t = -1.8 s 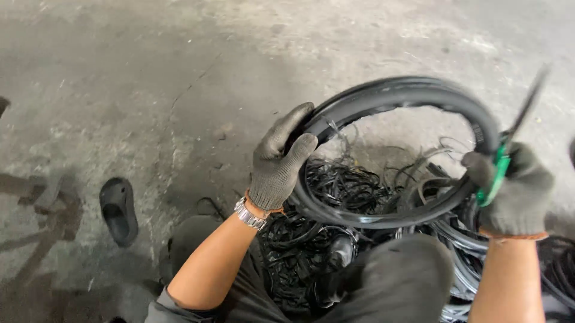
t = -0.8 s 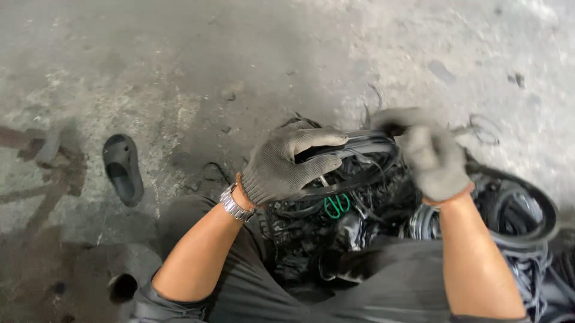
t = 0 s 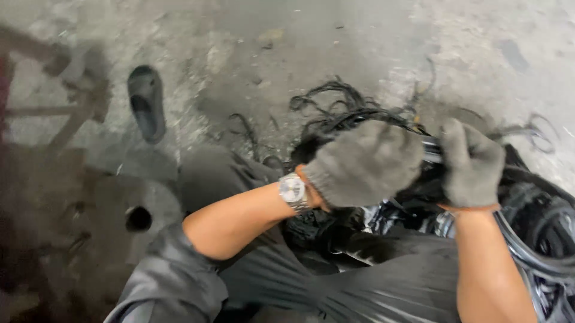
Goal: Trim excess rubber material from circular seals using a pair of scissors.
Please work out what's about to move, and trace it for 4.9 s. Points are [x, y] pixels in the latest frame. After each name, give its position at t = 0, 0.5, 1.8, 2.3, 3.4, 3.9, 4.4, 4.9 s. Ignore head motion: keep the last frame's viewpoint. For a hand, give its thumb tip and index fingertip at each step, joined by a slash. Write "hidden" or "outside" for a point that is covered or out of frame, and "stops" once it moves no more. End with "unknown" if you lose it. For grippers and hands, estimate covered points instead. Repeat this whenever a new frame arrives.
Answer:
black rubber ring seal: [429, 163] [414, 165] [418, 162] [426, 161] [511, 135] [483, 124] [474, 147] [409, 155]
left hand: [418, 166]/[413, 139] [406, 136]/[405, 139] [396, 135]/[398, 134] [362, 129]/[355, 137] [396, 118]/[398, 95] [368, 97]/[371, 91] [378, 100]/[370, 95] [392, 103]/[386, 113]
right hand: [449, 126]/[439, 134] [478, 117]/[459, 131] [487, 155]/[455, 149] [532, 114]/[505, 131] outside outside/[572, 135] [512, 170]/outside [414, 150]/[432, 131]

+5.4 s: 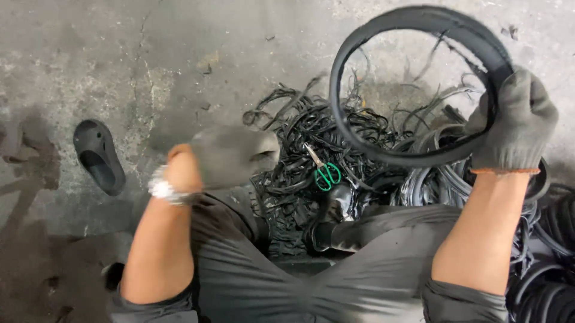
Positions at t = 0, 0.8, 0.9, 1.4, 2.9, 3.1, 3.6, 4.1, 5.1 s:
black rubber ring seal: [420, 86] [350, 142] [352, 141] [347, 150] [340, 128] [353, 136] [363, 136] [285, 78] [355, 132]
left hand: [262, 155]/[264, 159] [329, 134]/[318, 88] [330, 135]/[323, 96] [340, 157]/[332, 110] [315, 133]/[300, 101] [314, 140]/[302, 115] [348, 170]/[345, 136] [220, 62]/[222, 70] [308, 131]/[296, 101]
right hand: [518, 79]/[498, 79] [410, 139]/[411, 108] [383, 159]/[399, 110] [412, 106]/[399, 125] [391, 113]/[341, 110] [404, 104]/[378, 109] [342, 151]/[341, 143] [471, 101]/[466, 104] [394, 108]/[373, 114]

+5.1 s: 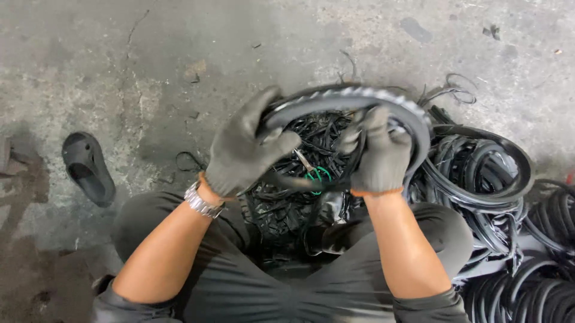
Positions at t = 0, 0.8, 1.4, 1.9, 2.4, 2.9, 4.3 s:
black rubber ring seal: [341, 135] [262, 97] [242, 89] [322, 128] [329, 138] [258, 106] [276, 127]
left hand: [295, 135]/[284, 106] [185, 56]/[184, 63] [151, 75]/[172, 94] [287, 137]/[277, 119] [326, 161]/[319, 121] [222, 96]/[214, 81] [282, 129]/[269, 111]
right hand: [379, 109]/[359, 117] [533, 153]/[512, 176] [395, 151]/[385, 130] [383, 94]/[395, 116] [342, 151]/[346, 152] [462, 98]/[457, 116] [356, 151]/[357, 154]

